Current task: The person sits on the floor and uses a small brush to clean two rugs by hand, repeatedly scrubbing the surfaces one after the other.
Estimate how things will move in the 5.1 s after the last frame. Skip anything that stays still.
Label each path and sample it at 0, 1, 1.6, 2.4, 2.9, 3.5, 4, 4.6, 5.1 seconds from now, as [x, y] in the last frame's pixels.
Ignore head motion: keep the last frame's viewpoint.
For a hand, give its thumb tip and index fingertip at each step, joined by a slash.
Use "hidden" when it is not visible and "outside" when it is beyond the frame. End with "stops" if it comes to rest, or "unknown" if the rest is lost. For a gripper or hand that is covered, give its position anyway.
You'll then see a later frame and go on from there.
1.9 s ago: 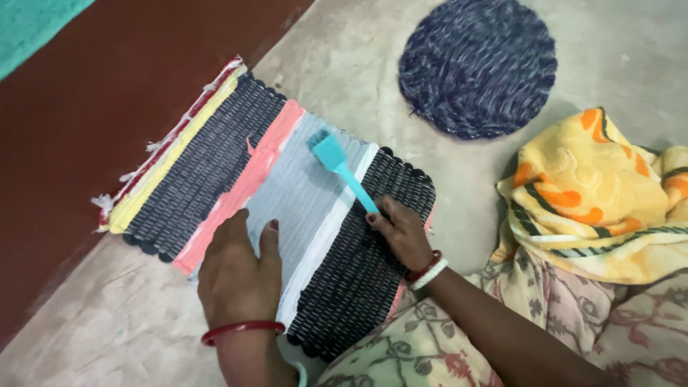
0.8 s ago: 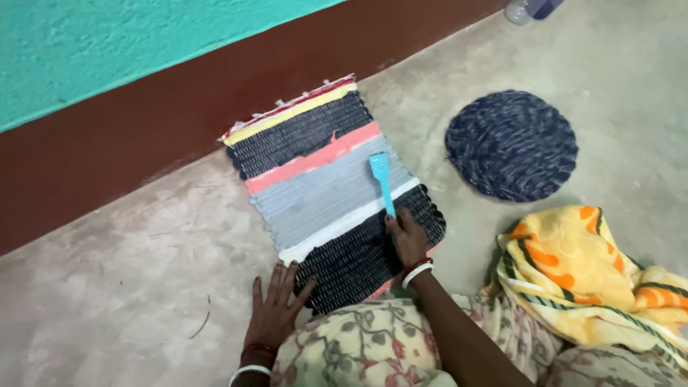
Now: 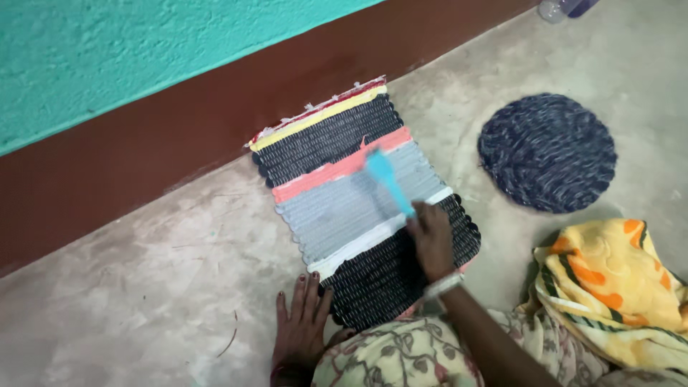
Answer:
small light blue brush: [388, 181] [409, 115] [399, 161] [423, 237] [426, 251] [486, 249] [422, 239] [453, 203] [436, 183]
left hand: [350, 329]/[327, 286] [344, 321]/[325, 286] [339, 323]/[325, 286] [330, 324]/[323, 289] [325, 321]/[319, 286] [324, 319]/[318, 285] [326, 320]/[320, 287] [330, 323]/[324, 289] [335, 324]/[329, 290]
right hand: [410, 220]/[415, 209] [430, 141]/[432, 142] [418, 198]/[418, 198] [452, 259]/[451, 258] [462, 273]/[459, 270] [513, 288]/[511, 281] [459, 268]/[458, 262] [453, 241]/[459, 233] [457, 214]/[457, 212]

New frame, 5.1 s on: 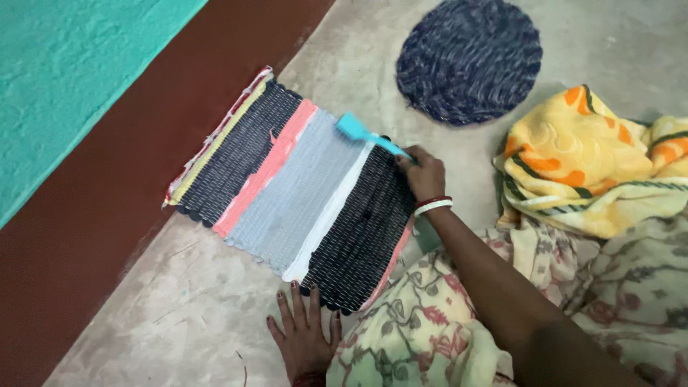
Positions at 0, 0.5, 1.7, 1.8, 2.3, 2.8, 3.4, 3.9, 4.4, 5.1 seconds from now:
small light blue brush: [368, 137] [334, 134] [317, 80] [312, 86] [323, 76] [306, 89] [366, 106] [346, 155] [342, 183] [357, 138]
left hand: [334, 314]/[313, 287] [345, 314]/[322, 286] [354, 301]/[331, 278] [354, 299]/[331, 277] [350, 298]/[338, 277] [350, 300]/[336, 276] [343, 304]/[330, 277] stops
right hand: [400, 157]/[400, 155] [367, 152]/[369, 145] [347, 99]/[348, 95] [341, 115]/[342, 105] [357, 102]/[357, 97] [346, 107]/[341, 104] [398, 138]/[395, 130] [394, 164]/[388, 158] [393, 186]/[385, 182] [375, 174]/[377, 171]

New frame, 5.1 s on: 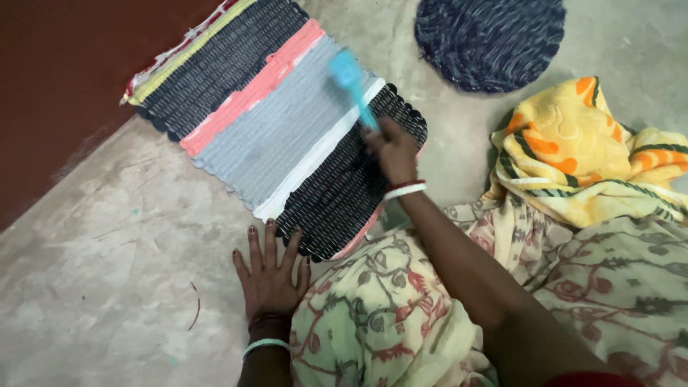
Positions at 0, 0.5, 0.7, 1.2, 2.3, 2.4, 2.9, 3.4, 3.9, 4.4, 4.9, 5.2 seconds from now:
small light blue brush: [354, 87] [363, 94] [293, 193] [333, 157] [332, 138] [284, 197] [258, 169] [299, 63] [307, 42] [253, 50] [220, 90] [333, 34]
right hand: [364, 131]/[366, 129] [377, 128]/[378, 126] [346, 204]/[339, 198] [380, 180]/[371, 171] [365, 164]/[365, 157] [329, 199]/[331, 191] [304, 179]/[306, 173] [320, 103]/[319, 100] [326, 78]/[330, 84] [291, 72]/[297, 67] [264, 104]/[268, 95] [346, 71]/[354, 66]

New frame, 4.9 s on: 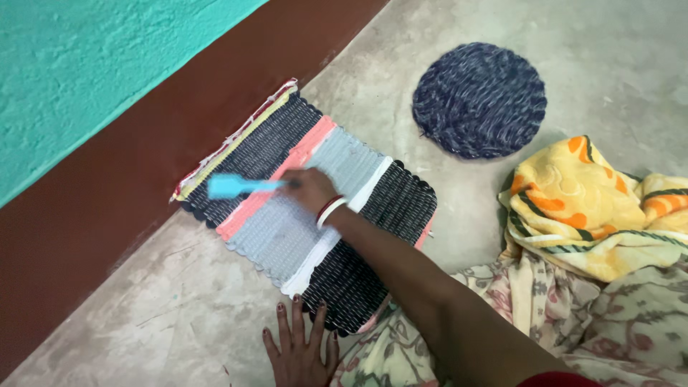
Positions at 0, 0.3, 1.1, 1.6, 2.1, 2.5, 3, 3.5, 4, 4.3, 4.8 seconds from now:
small light blue brush: [242, 186] [332, 129] [277, 258] [325, 207] [379, 176] [388, 191] [385, 224] [388, 266] [352, 292] [405, 189] [373, 190]
right hand: [279, 192]/[282, 184] [346, 156]/[352, 150] [320, 265]/[318, 253] [364, 229]/[361, 221] [398, 211]/[398, 205] [417, 216]/[415, 215] [423, 236]/[419, 231] [432, 265]/[422, 257] [402, 272]/[391, 265] [428, 223]/[422, 215] [399, 217]/[398, 212]

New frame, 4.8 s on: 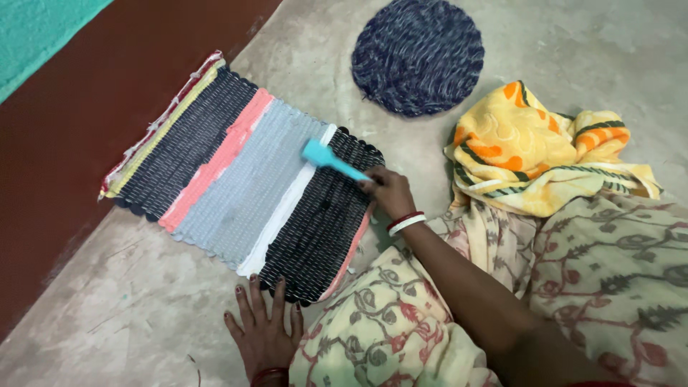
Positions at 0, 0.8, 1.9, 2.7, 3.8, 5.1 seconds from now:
small light blue brush: [332, 161] [241, 217] [242, 124] [207, 208] [228, 186] [231, 239]
right hand: [362, 187]/[360, 181] [288, 228]/[282, 214] [272, 155]/[271, 149] [258, 211]/[252, 201] [272, 202]/[269, 191] [278, 226]/[275, 215]

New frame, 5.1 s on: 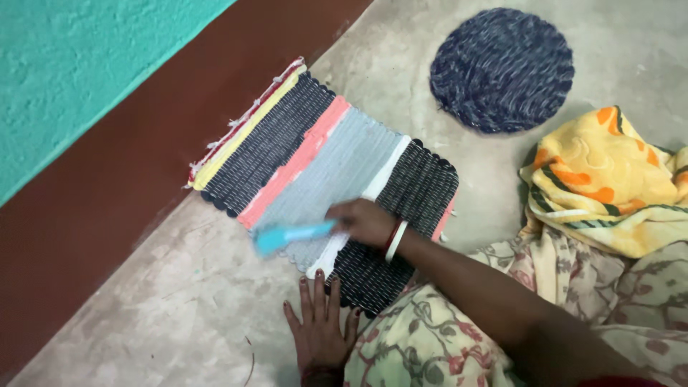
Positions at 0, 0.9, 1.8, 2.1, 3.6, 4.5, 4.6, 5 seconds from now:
small light blue brush: [290, 234] [352, 203] [422, 173] [406, 249] [307, 229] [367, 116] [344, 119] [321, 125]
right hand: [336, 227]/[333, 216] [395, 224]/[390, 208] [458, 211]/[450, 201] [456, 246]/[442, 240] [356, 231]/[348, 223] [376, 149]/[378, 144] [355, 158]/[357, 149] [351, 149]/[353, 142]

